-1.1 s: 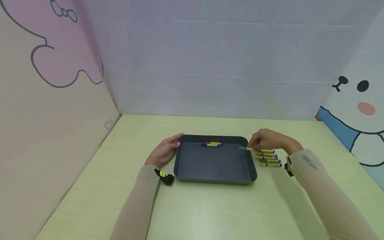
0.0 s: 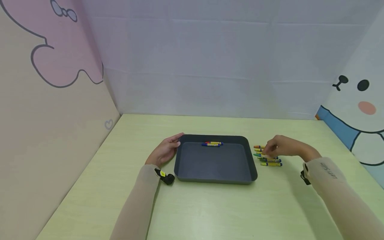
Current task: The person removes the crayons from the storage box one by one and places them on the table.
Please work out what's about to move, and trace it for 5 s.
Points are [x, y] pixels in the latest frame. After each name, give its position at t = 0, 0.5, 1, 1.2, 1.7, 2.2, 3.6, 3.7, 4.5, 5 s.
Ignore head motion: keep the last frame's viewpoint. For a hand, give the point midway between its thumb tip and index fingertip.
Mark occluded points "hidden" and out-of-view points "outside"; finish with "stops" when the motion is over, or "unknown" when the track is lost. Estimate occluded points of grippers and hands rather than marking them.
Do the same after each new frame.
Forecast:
green crayon: [263, 156] [269, 162] [271, 166] stops
right hand: [264, 156] [270, 163] [271, 166] [271, 166] [271, 167] [270, 167] [228, 141] [225, 141] [211, 145] [211, 147]

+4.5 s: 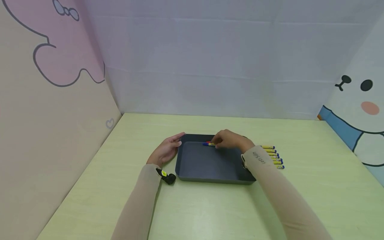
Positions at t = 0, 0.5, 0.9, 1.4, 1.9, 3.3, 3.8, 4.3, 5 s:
blue crayon: [212, 144] [212, 145] [212, 145] [212, 146] [212, 148] [235, 153] [249, 152] [263, 156] [270, 167]
right hand: [212, 145] [212, 147] [212, 146] [213, 146] [213, 148] [237, 153] [252, 153] [264, 157] [272, 167]

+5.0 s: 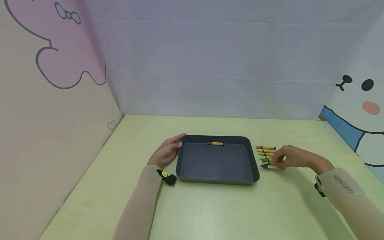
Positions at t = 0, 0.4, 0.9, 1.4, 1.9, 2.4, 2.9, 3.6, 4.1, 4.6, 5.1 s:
right hand: [273, 168] [276, 171] [275, 171] [273, 168] [261, 153] [243, 145] [231, 141] [220, 144] [217, 146] stops

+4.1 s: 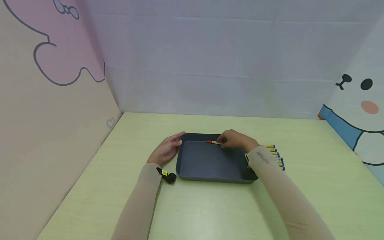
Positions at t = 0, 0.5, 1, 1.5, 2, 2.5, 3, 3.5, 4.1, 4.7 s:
red crayon: [215, 143] [215, 144] [215, 146] [215, 148] [216, 149] [224, 151] [234, 154] [250, 155] [268, 163] [274, 171]
right hand: [217, 145] [216, 146] [216, 147] [216, 149] [218, 150] [226, 152] [238, 155] [254, 157] [270, 164] [277, 171]

